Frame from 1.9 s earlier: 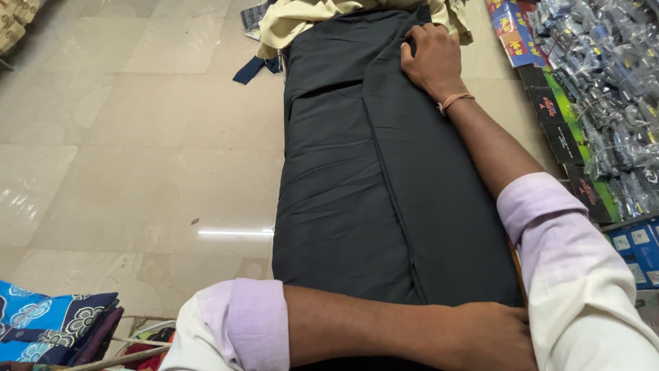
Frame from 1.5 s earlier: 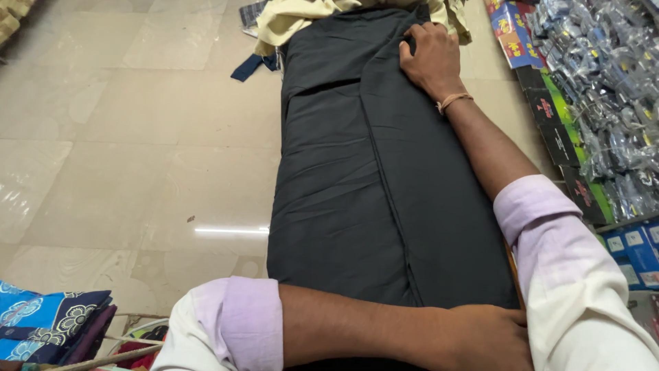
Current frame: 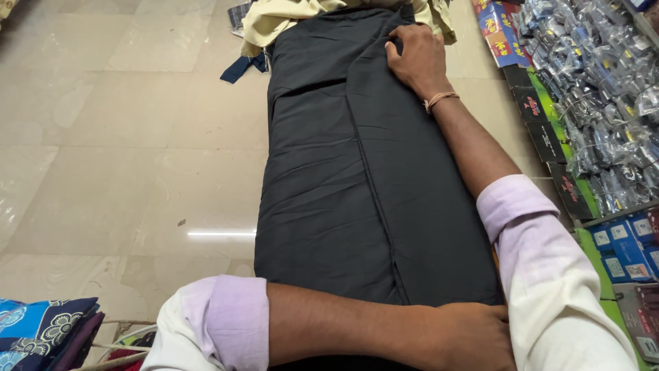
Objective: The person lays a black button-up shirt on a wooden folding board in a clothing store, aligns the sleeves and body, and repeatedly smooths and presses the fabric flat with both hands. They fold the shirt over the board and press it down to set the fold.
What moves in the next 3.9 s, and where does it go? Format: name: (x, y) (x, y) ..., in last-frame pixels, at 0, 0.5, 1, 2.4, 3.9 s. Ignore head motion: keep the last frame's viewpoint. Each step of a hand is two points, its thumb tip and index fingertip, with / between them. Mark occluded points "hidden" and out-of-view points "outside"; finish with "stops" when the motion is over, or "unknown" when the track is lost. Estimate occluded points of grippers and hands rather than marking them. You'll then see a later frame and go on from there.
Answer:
black button-up shirt: (369, 177) (367, 180) (365, 194) (362, 188) (366, 206)
left hand: (500, 369)/(511, 363) outside/(505, 370) outside outside/(540, 353) outside/(527, 365)
right hand: (387, 44)/(393, 36) (385, 52)/(401, 25) (368, 167)/(374, 123) (388, 87)/(400, 56) (401, 215)/(403, 164)

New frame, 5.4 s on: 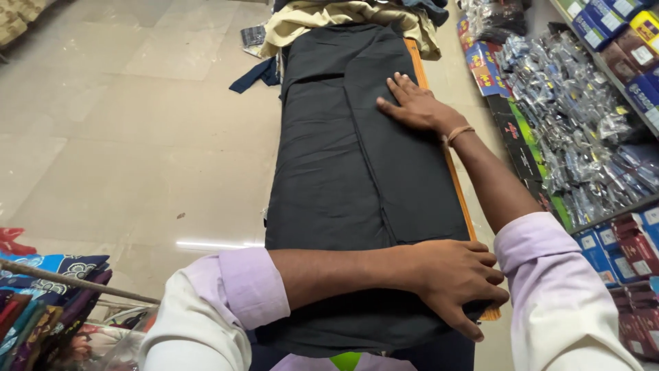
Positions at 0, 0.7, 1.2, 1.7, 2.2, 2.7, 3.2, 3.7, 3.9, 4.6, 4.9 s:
left hand: (476, 337)/(503, 298) (477, 336)/(497, 294) (476, 343)/(490, 300) (473, 345)/(478, 303) (474, 342)/(488, 303) (475, 342)/(498, 303) (465, 199)/(456, 188) (483, 271)/(481, 218) (488, 303)/(493, 255) (480, 364)/(508, 294) (528, 290)/(496, 266)
right hand: (384, 100)/(390, 76) (377, 87)/(401, 65) (381, 81)/(401, 60) (383, 77)/(402, 56) (382, 76)/(400, 56) (382, 77)/(400, 57) (384, 79)/(401, 59) stops

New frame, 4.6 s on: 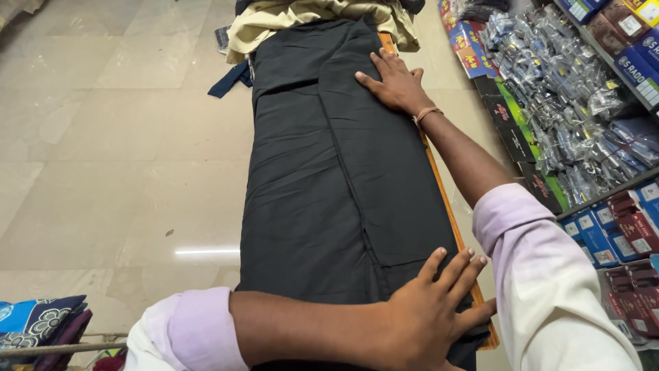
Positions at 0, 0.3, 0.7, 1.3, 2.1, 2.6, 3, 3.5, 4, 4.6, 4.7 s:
left hand: outside/(497, 301) (515, 303)/(482, 273) (460, 285)/(471, 260) (466, 348)/(488, 284) (456, 362)/(485, 289) stops

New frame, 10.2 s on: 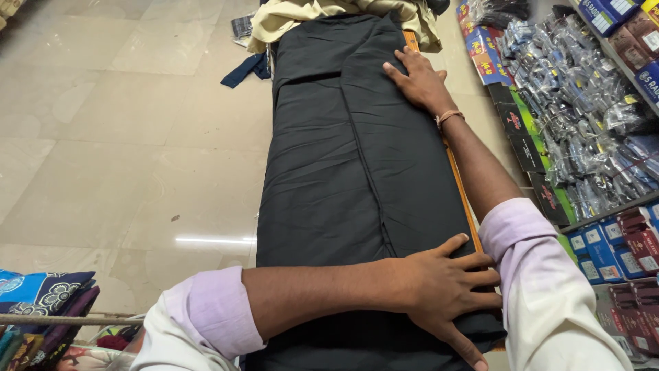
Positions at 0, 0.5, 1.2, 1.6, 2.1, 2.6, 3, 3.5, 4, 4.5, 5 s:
black button-up shirt: (358, 174) (358, 174) (358, 174) (357, 174) (358, 174) (358, 174) (359, 174) (359, 173) (364, 176) (358, 192) (367, 191)
left hand: outside/(501, 303) outside/(500, 302) outside/(499, 304) (470, 370)/(499, 302) outside/(500, 303) outside/(500, 302) outside/(502, 303) outside/(501, 302) outside/(506, 300) outside/(508, 318) outside/(511, 318)
right hand: (386, 67)/(399, 51) (385, 67)/(399, 51) (386, 67)/(399, 51) (386, 67)/(398, 51) (386, 67)/(399, 51) (386, 67)/(399, 51) (386, 68)/(399, 51) (387, 67)/(399, 50) (388, 69)/(403, 47) (377, 152)/(378, 122) (386, 106)/(396, 80)

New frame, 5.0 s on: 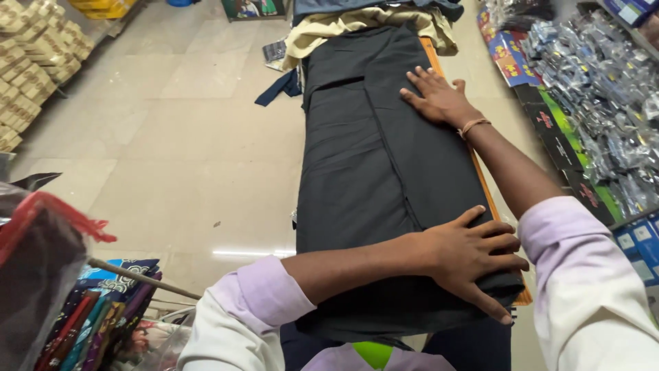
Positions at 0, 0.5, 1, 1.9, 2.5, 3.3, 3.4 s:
black button-up shirt: (389, 168) (393, 162) (377, 155) (401, 154) (408, 156) stops
left hand: (499, 323)/(525, 266) (452, 365)/(486, 299) (297, 262)/(313, 257) (331, 271)/(330, 274) (339, 286)/(346, 278) (339, 279)/(330, 288) (336, 278)/(326, 288)
right hand: (403, 95)/(410, 73) (406, 86)/(418, 64) (276, 87)/(285, 81) (305, 99)/(313, 99) (324, 133)/(321, 123) (281, 21)/(302, 21) (310, 4)/(324, 9)

